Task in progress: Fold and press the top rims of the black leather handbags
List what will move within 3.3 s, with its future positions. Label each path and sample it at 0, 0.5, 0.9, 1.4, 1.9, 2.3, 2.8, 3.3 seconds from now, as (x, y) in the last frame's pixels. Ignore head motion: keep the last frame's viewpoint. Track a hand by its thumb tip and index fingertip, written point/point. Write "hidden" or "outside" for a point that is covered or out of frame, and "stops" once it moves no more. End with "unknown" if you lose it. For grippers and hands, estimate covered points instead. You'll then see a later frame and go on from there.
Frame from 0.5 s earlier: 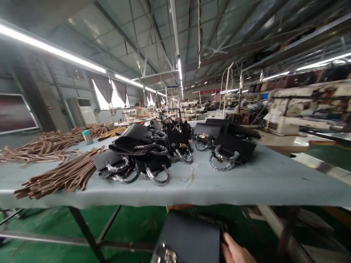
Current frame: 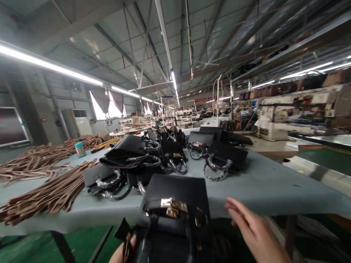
black leather handbag with gold clasp: hidden (174, 170) (192, 165) (200, 163) (202, 163) (227, 163) (225, 164) (222, 163)
black leather handbag with wrapped handles: (226, 159) (224, 159) (250, 159) (235, 162) (233, 163) (272, 138) (233, 148) (234, 151)
right hand: (230, 210)/(225, 201) (222, 166)/(227, 173) (306, 176)/(318, 195) (254, 191)/(259, 200) (244, 183)/(241, 185) (296, 146)/(295, 148) (239, 161)/(242, 164) (247, 162)/(250, 166)

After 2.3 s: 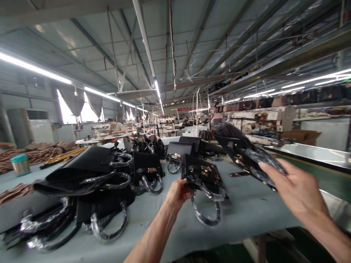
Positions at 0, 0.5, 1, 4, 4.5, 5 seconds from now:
black leather handbag with gold clasp: (202, 179) (201, 178) (198, 178) (189, 165) stops
black leather handbag with wrapped handles: (241, 152) (209, 159) (209, 162) hidden hidden (211, 164)
right hand: (261, 163)/(261, 164) (214, 175)/(216, 178) (221, 175)/(224, 178) unknown

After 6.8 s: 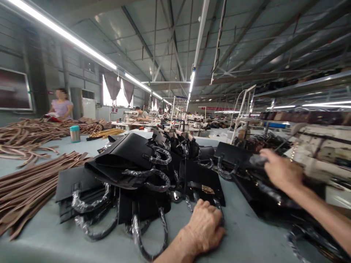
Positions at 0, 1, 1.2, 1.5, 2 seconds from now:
black leather handbag with gold clasp: (262, 174) (289, 189) stops
black leather handbag with gold clasp: (202, 184) (215, 182) (232, 167) (254, 149) (285, 153)
left hand: (227, 235)/(219, 225) (229, 225)/(231, 225) (224, 218)/(225, 204) (220, 211)/(223, 202) (217, 210)/(215, 215)
right hand: (271, 160)/(264, 152) (218, 187)/(222, 205) (234, 170)/(242, 183) (248, 155)/(255, 163) (279, 154)/(270, 153)

